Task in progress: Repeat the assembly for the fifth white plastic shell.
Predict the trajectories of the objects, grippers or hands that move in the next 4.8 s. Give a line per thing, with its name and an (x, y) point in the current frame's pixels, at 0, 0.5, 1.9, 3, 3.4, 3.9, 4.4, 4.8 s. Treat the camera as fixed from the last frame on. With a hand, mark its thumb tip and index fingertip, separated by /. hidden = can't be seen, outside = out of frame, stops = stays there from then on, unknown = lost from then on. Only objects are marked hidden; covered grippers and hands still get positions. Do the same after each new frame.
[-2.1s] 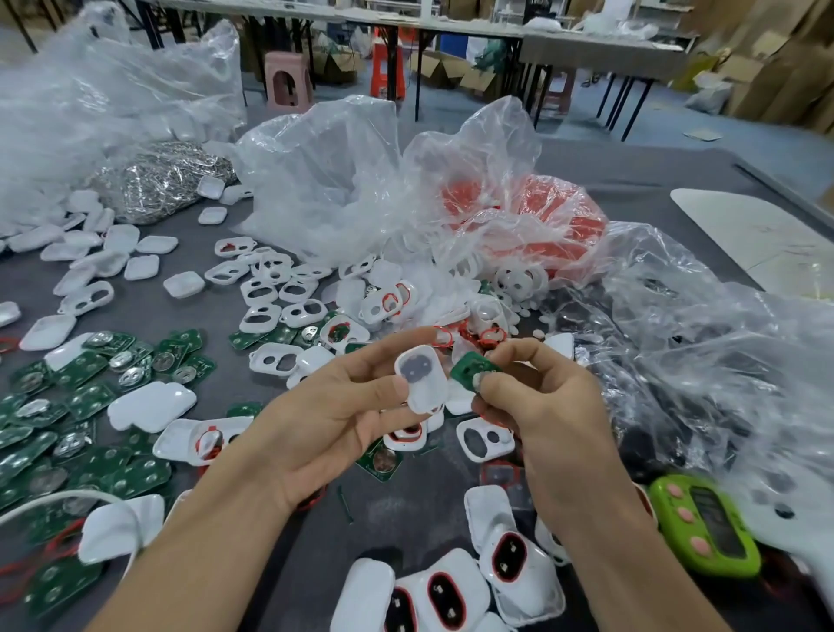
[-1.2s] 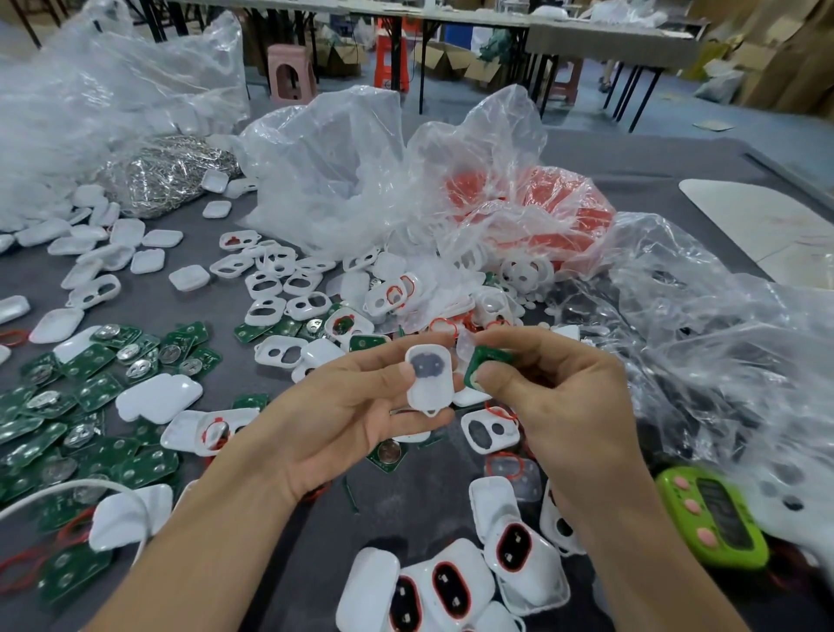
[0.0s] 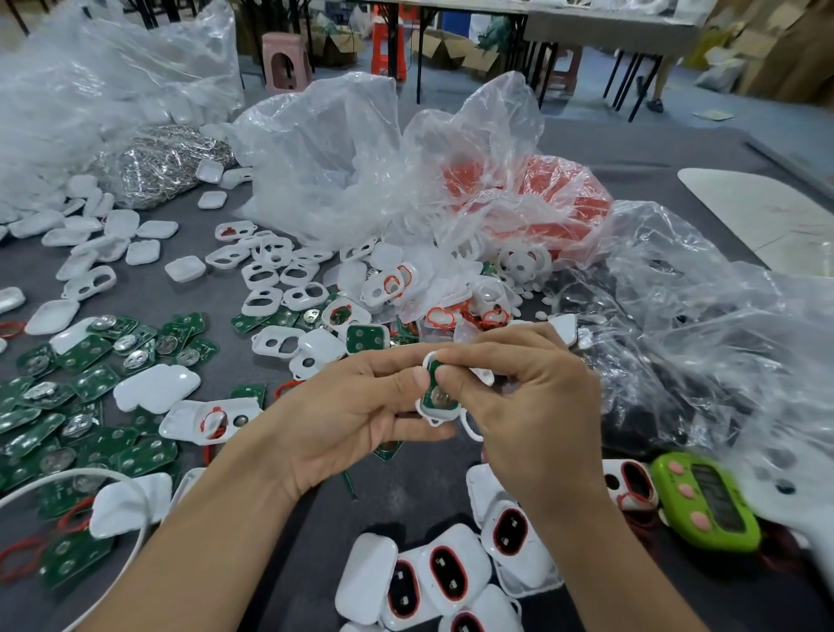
white plastic shell: (438, 388) (439, 383) (435, 381) (438, 386) (438, 387) (427, 383) (437, 405) (433, 407)
green circuit board: (440, 386) (439, 379) (435, 377) (439, 382) (439, 383) (427, 379) (437, 401) (433, 403)
left hand: (434, 371)/(467, 355) (436, 386)/(468, 346) (428, 408)/(464, 346) (430, 412)/(464, 355) (429, 411)/(465, 356) (425, 389)/(452, 355) (434, 413)/(470, 375) (430, 414)/(466, 380)
right hand: (436, 370)/(437, 350) (437, 362)/(435, 341) (435, 395)/(444, 378) (438, 403)/(449, 386) (437, 400)/(449, 389) (457, 367)/(454, 353) (447, 371)/(442, 364) (445, 375)/(436, 366)

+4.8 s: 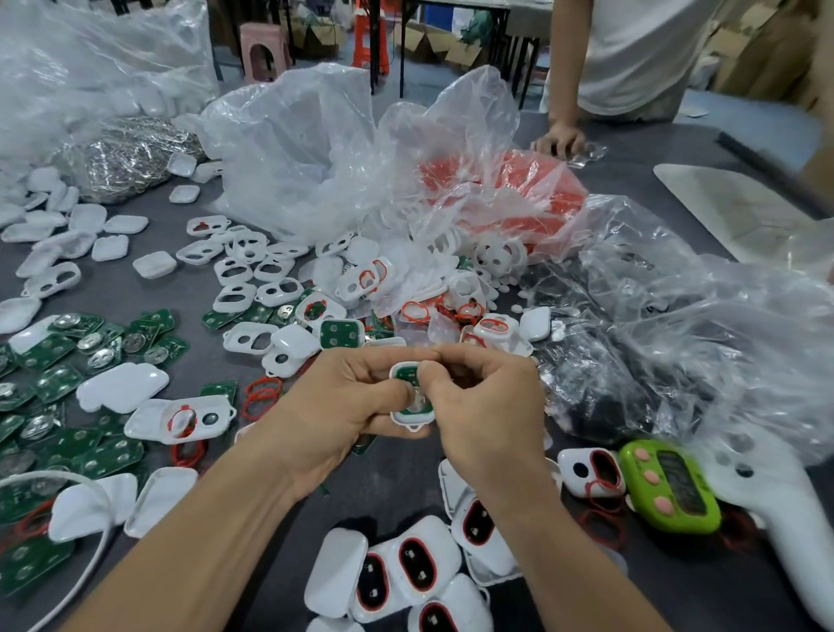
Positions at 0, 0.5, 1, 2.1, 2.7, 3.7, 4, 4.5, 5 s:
white plastic shell: (412, 394) (393, 367) (373, 360) (385, 367) (393, 371) (388, 356) (387, 355) (386, 357) (381, 360)
green circuit board: (412, 390) (393, 363) (374, 356) (385, 363) (393, 367) (388, 352) (387, 351) (386, 353) (381, 356)
white plastic back cover: (536, 323) hidden hidden (531, 297) (444, 358) (432, 351) (418, 342) (430, 334) (427, 338)
left hand: (409, 401)/(444, 366) (395, 371)/(418, 345) (379, 361)/(401, 333) (392, 364)/(407, 339) (399, 367)/(417, 345) (391, 352)/(410, 325) (394, 354)/(412, 325) (391, 356)/(410, 329) (391, 354)/(406, 331)
right hand: (423, 362)/(413, 353) (512, 305)/(498, 291) (487, 292)/(486, 286) (527, 303)/(519, 294) (461, 350)/(438, 329) (427, 387)/(424, 331) (405, 376)/(430, 322) (417, 356)/(439, 331) (417, 357)/(438, 328)

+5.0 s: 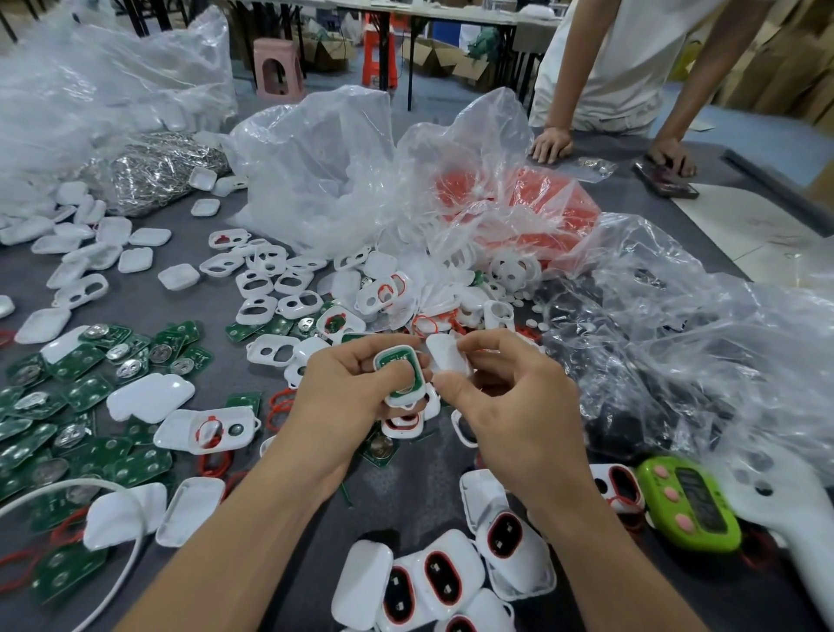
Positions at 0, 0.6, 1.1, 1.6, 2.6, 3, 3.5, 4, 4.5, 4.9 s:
white plastic shell: (400, 377) (401, 377) (404, 381) (406, 383) (403, 380) (411, 378) (413, 378) (419, 380) (421, 386) (421, 387)
white plastic back cover: (447, 357) (449, 357) (448, 357) (451, 353) (418, 368) (413, 371) (413, 373) (419, 375) (421, 382) (421, 383)
left hand: (409, 371)/(425, 349) (406, 374)/(422, 349) (415, 373)/(433, 352) (417, 377)/(436, 353) (391, 355)/(429, 346) (403, 364)/(429, 342) (413, 367)/(433, 338) (419, 370)/(436, 343) (430, 369)/(444, 350) (430, 370)/(440, 347)
right hand: (436, 375)/(456, 346) (439, 375)/(458, 345) (440, 374)/(457, 346) (441, 374)/(461, 340) (400, 387)/(418, 337) (393, 393)/(417, 341) (392, 410)/(420, 354) (438, 367)/(432, 365) (439, 363)/(436, 374) (427, 368)/(422, 381)

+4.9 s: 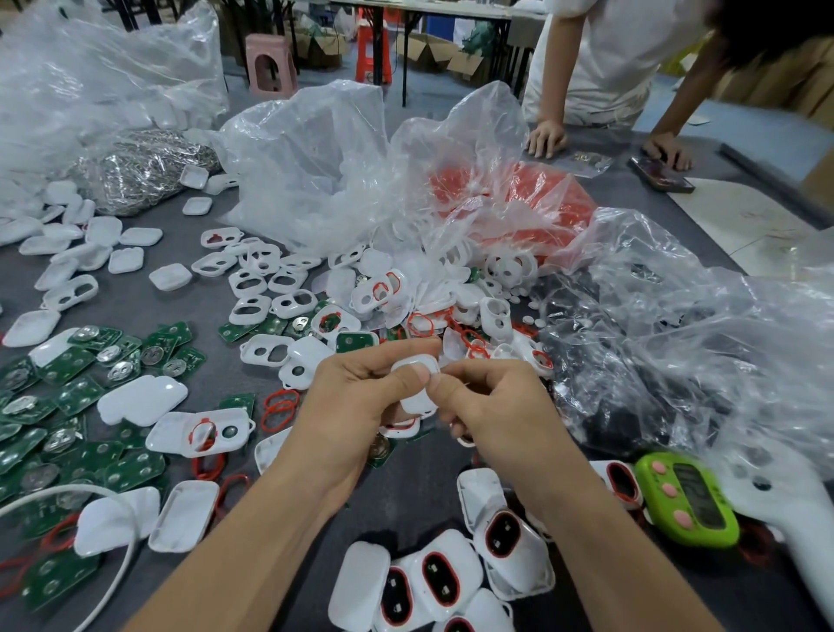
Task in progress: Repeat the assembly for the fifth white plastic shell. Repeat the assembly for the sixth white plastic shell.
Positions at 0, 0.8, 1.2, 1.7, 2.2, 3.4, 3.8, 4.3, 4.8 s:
white plastic shell: (417, 387) (437, 373) (432, 372) (433, 369) (445, 363) (442, 390) (417, 473) stops
white plastic back cover: (417, 383) (437, 369) (432, 368) (435, 367) hidden hidden hidden hidden hidden
left hand: (426, 370)/(436, 346) (431, 369)/(436, 345) (428, 368)/(428, 341) (426, 369)/(432, 342) (441, 389)/(444, 335) (406, 350)/(426, 338) (312, 333)/(328, 296) (321, 365)/(341, 315) (367, 350)/(384, 297)
right hand: (423, 367)/(418, 380) (451, 374)/(442, 355) (437, 371)/(436, 358) (439, 391)/(443, 369) (450, 359)/(434, 340) (437, 412)/(431, 375) (481, 371)/(472, 370) (396, 360)/(417, 331) (481, 339)/(493, 297)

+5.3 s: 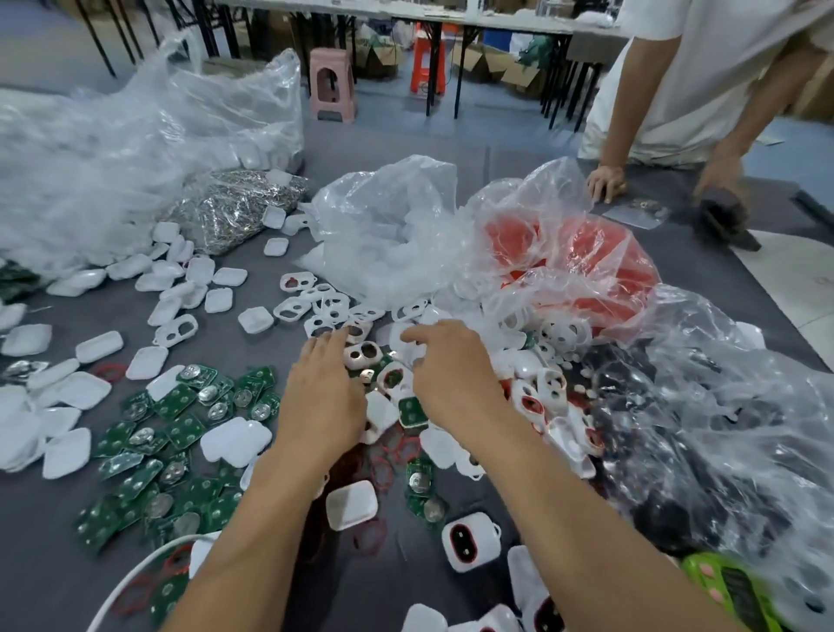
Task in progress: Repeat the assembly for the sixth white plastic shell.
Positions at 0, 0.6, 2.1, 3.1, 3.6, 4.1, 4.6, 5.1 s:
white plastic shell: (362, 354) (358, 330) (451, 449) (488, 443) (482, 579) (491, 576) (501, 485) (504, 493)
red oval ring: hidden hidden hidden (573, 458) (545, 487) (553, 487) (520, 483) (518, 488)
left hand: (348, 376)/(343, 325) (356, 336)/(351, 320) (474, 419)/(457, 410) (491, 421)/(483, 408) (471, 446)/(478, 441) (469, 544)/(508, 539) (494, 480)/(524, 468) (495, 466)/(529, 476)
right hand: (427, 365)/(401, 333) (491, 374)/(469, 343) (613, 484)/(586, 469) (569, 470)/(583, 446) (534, 504)/(542, 496) (549, 499)/(563, 478) (505, 496)/(512, 477) (512, 487)/(520, 449)

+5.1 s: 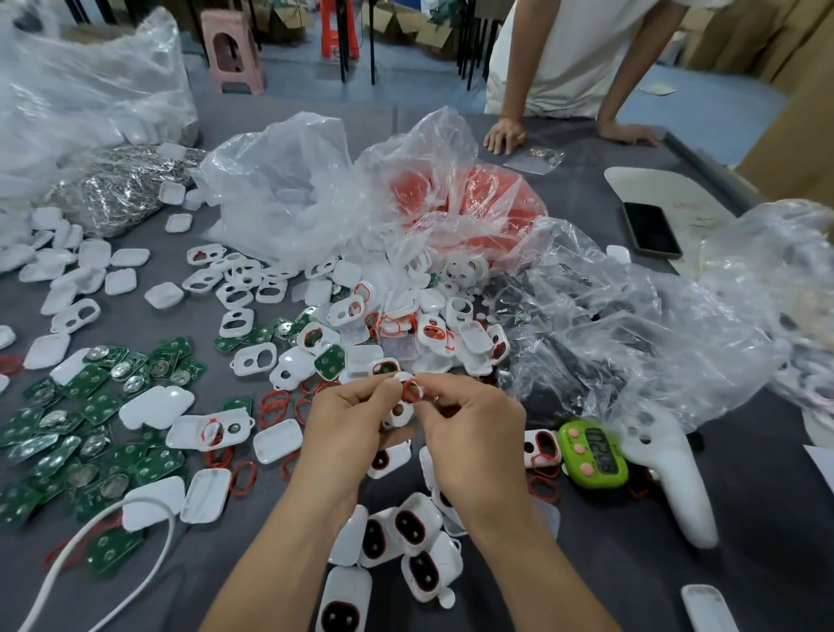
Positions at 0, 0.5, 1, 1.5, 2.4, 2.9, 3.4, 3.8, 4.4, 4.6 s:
white plastic shell: (401, 399) (406, 399) (399, 419) (421, 422) (424, 385) (404, 361) (416, 363) (418, 372) (411, 390) (409, 396)
red oval ring: (410, 391) (412, 389) (407, 409) (424, 408) (424, 375) (405, 352) (416, 353) (418, 362) (407, 380) (405, 386)
dark oval lens insert: hidden hidden hidden hidden hidden hidden hidden (496, 322) (426, 381) (437, 386)
left hand: (396, 381)/(422, 382) (403, 391)/(429, 374) (401, 407)/(439, 395) (421, 409)/(448, 393) (425, 381)/(446, 372) (409, 357)/(412, 357) (421, 357)/(417, 358) (424, 369)/(424, 365) (413, 395)/(432, 372) (414, 401)/(434, 384)
right hand: (409, 394)/(405, 357) (415, 390)/(399, 385) (409, 423)/(435, 425) (414, 421)/(423, 392) (442, 371)/(439, 369) (581, 334)/(580, 337) (562, 327)/(559, 330) (495, 334)/(503, 325) (438, 382)/(437, 376) (449, 390)/(446, 378)

